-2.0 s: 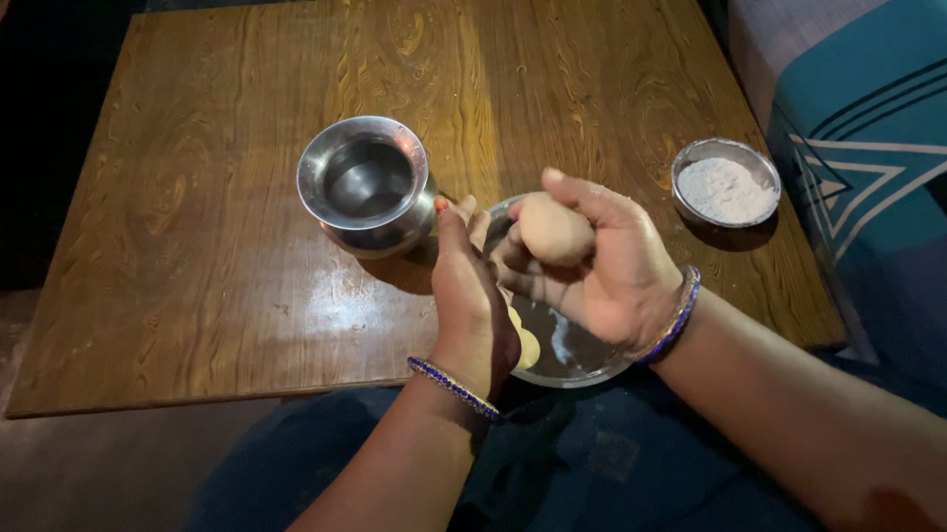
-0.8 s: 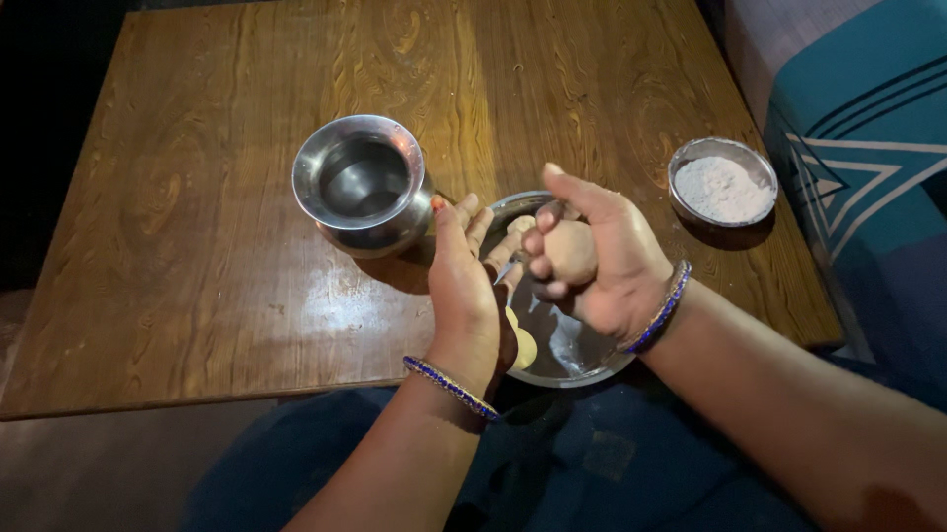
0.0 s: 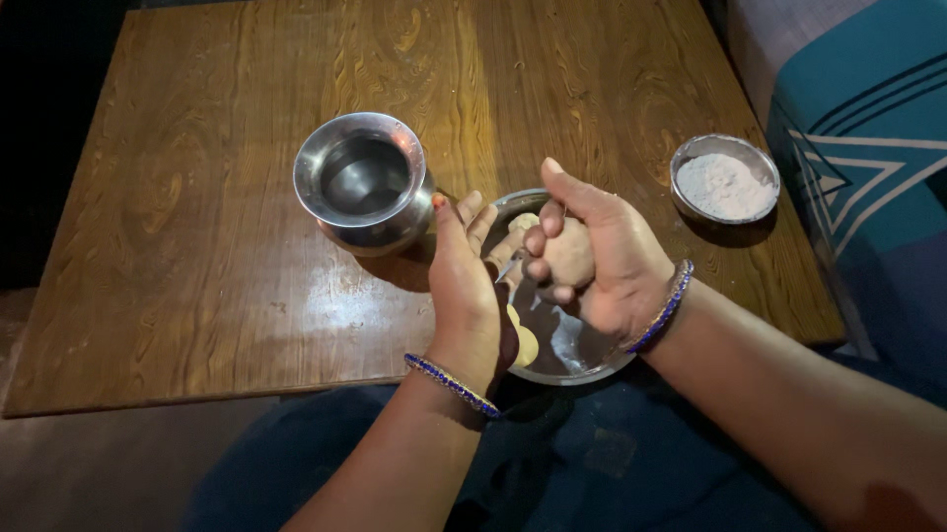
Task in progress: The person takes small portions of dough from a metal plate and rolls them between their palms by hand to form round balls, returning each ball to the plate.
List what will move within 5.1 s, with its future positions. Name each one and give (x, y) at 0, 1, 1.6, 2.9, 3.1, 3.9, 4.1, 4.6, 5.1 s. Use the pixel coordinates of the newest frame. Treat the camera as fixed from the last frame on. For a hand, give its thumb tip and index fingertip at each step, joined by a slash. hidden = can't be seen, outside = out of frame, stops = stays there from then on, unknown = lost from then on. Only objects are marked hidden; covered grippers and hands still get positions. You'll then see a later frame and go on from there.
smooth beige dough ball: (568, 253) (573, 254) (571, 239) (530, 236) (553, 244) (560, 279) (562, 287) (552, 279) (546, 276)
left hand: (435, 206)/(480, 196) (438, 205)/(483, 197) (436, 206)/(483, 196) (432, 201)/(486, 191) (431, 200)/(487, 192) (505, 214)/(547, 194) (541, 232)/(542, 203) (505, 234)/(522, 191) (482, 232)/(509, 189)
right hand: (558, 163)/(557, 223) (550, 169)/(563, 225) (549, 178)/(535, 207) (548, 190)/(516, 212) (563, 174)/(522, 219) (522, 236)/(534, 158) (575, 160)/(580, 130) (575, 170)/(489, 187) (574, 176)/(529, 169)

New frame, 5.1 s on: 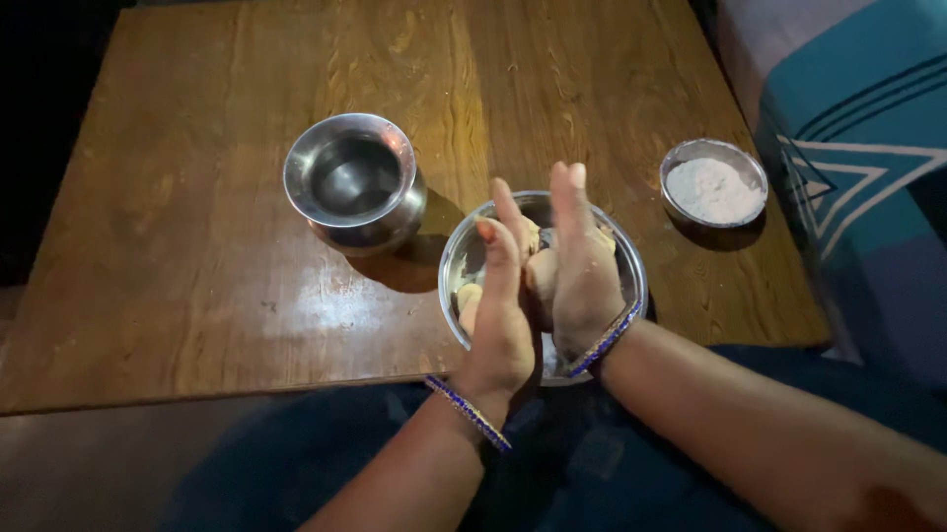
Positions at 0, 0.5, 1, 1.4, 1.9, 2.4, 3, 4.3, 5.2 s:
smooth beige dough ball: (543, 279) (550, 270) (554, 278) (561, 273) (542, 288) (548, 263) (520, 322) (545, 299) (521, 310)
left hand: (479, 235)/(507, 192) (474, 224)/(504, 178) (496, 228)/(511, 182) (510, 223)/(548, 190) (496, 224)/(556, 202) (567, 224)/(526, 176) (413, 214)/(436, 169) (497, 258)/(480, 157) (401, 228)/(413, 138)
right hand: (571, 179)/(527, 172) (574, 192)/(535, 173) (612, 187)/(578, 159) (579, 205)/(582, 131) (595, 206)/(565, 144) (589, 180)/(593, 119) (560, 239)/(525, 193) (614, 202)/(567, 163) (582, 273)/(556, 186)

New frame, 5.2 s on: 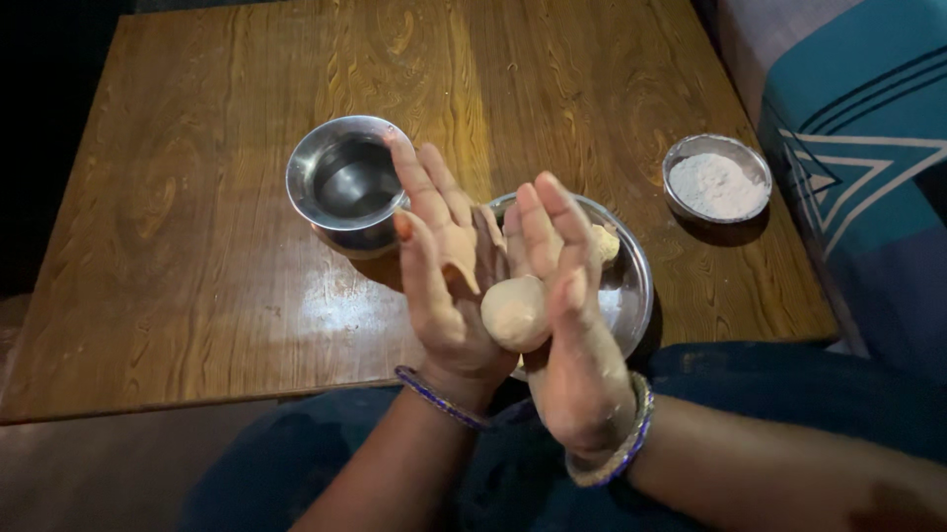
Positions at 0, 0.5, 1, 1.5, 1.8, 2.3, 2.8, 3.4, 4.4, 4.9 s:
smooth beige dough ball: (516, 313) (508, 305) (525, 300) (554, 262) (524, 244) (562, 268) (547, 254) (509, 246) (547, 239) (558, 271)
left hand: (393, 233)/(406, 141) (371, 224)/(410, 155) (421, 209)/(438, 177) (429, 214)/(457, 197) (434, 218)/(469, 208) (430, 214)/(462, 201) (445, 206)/(480, 205) (427, 210)/(470, 195) stops
right hand: (577, 275)/(550, 187) (564, 240)/(523, 197) (504, 279)/(485, 245) (549, 175)/(549, 241) (534, 192)/(491, 218) (559, 173)/(552, 244) (557, 174)/(518, 222) (551, 204)/(515, 226) (544, 159)/(481, 214) (538, 180)/(551, 243)

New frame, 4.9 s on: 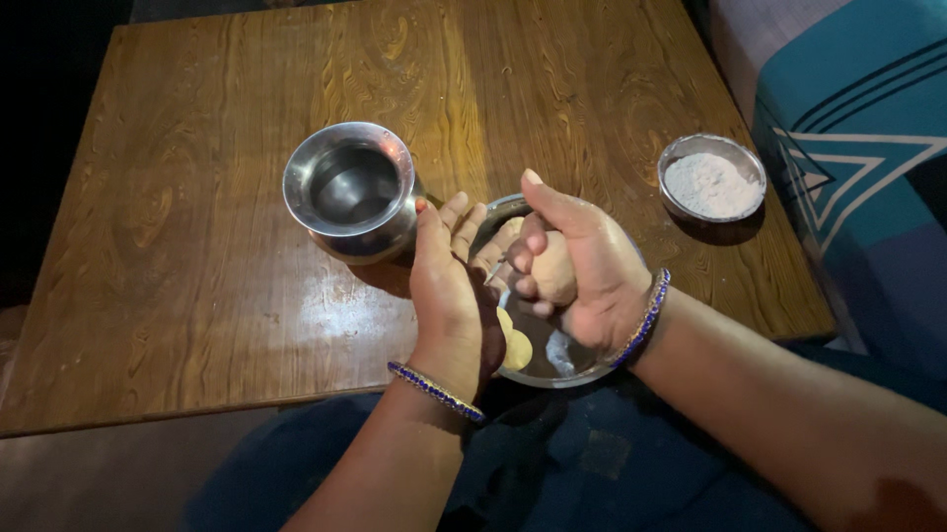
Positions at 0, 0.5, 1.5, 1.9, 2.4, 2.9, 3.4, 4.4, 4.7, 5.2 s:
smooth beige dough ball: (555, 267) (544, 265) (540, 282) (554, 273) (545, 274) (536, 275) (548, 266) (548, 281) (540, 295) (531, 265)
left hand: (419, 208)/(467, 199) (414, 205)/(465, 193) (528, 214)/(553, 208) (528, 203)/(535, 257) (494, 215)/(499, 175) (480, 243)/(482, 191) (499, 237)/(513, 178) (488, 211)/(525, 163) (534, 216)/(553, 173) (576, 238)/(492, 174)
right hand: (534, 178)/(547, 241) (524, 193)/(517, 224) (554, 179)/(573, 121) (587, 164)/(557, 156) (553, 203)/(512, 199) (534, 216)/(534, 180) (574, 179)/(508, 196) (616, 177)/(573, 148) (581, 217)/(557, 161) (619, 122)/(574, 107)

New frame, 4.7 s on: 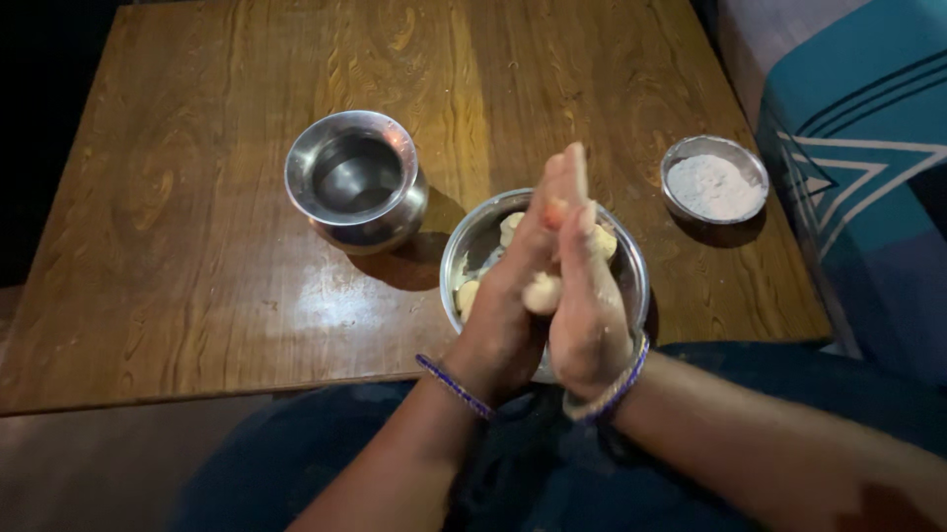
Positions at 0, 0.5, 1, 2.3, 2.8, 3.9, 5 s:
smooth beige dough ball: (543, 293) (534, 262) (545, 293) (506, 305) (512, 302) hidden hidden
left hand: (540, 213)/(558, 170) (581, 236)/(497, 169) (495, 265)/(458, 157) (367, 214)/(421, 152) (402, 200)/(421, 152) (529, 209)/(566, 203) (434, 183)/(453, 141)
right hand: (588, 215)/(563, 157) (627, 118)/(581, 103) (623, 175)/(567, 146) (574, 235)/(535, 183) (545, 252)/(487, 224) (526, 221)/(551, 121) (515, 248)/(520, 169)

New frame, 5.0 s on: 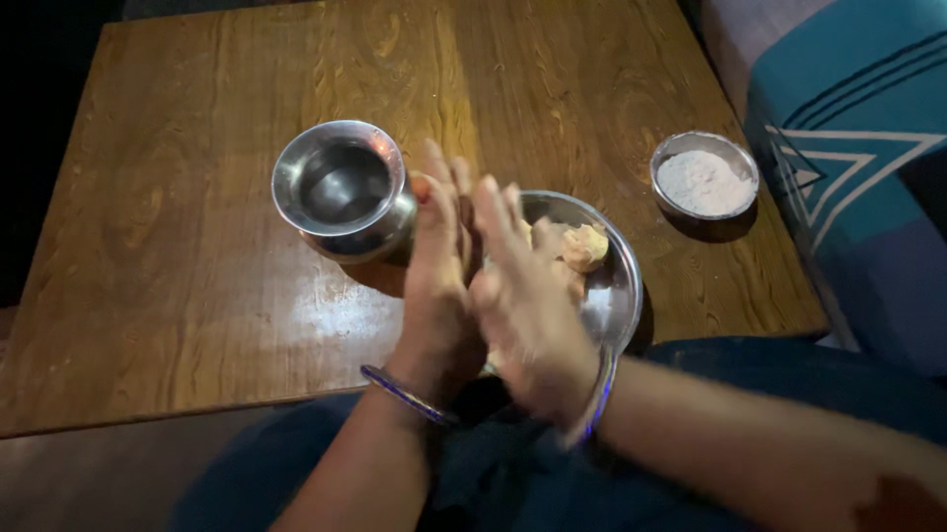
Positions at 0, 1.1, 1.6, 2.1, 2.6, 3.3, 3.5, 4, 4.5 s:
smooth beige dough ball: hidden (522, 285) (530, 275) (523, 273) (512, 284) (518, 293) (509, 294) (506, 281) (498, 247)
left hand: (419, 189)/(439, 146) (456, 198)/(512, 184) (457, 221)/(480, 193) (441, 211)/(509, 174) (411, 199)/(457, 157) (453, 214)/(457, 161) (450, 228)/(443, 158) (402, 194)/(486, 158) (379, 175)/(423, 164)
right hand: (498, 252)/(505, 172) (548, 213)/(531, 101) (558, 190)/(552, 98) (550, 169)/(561, 89) (530, 189)/(551, 115) (541, 220)/(507, 144) (523, 236)/(498, 159) (568, 175)/(512, 156) (483, 254)/(480, 223)

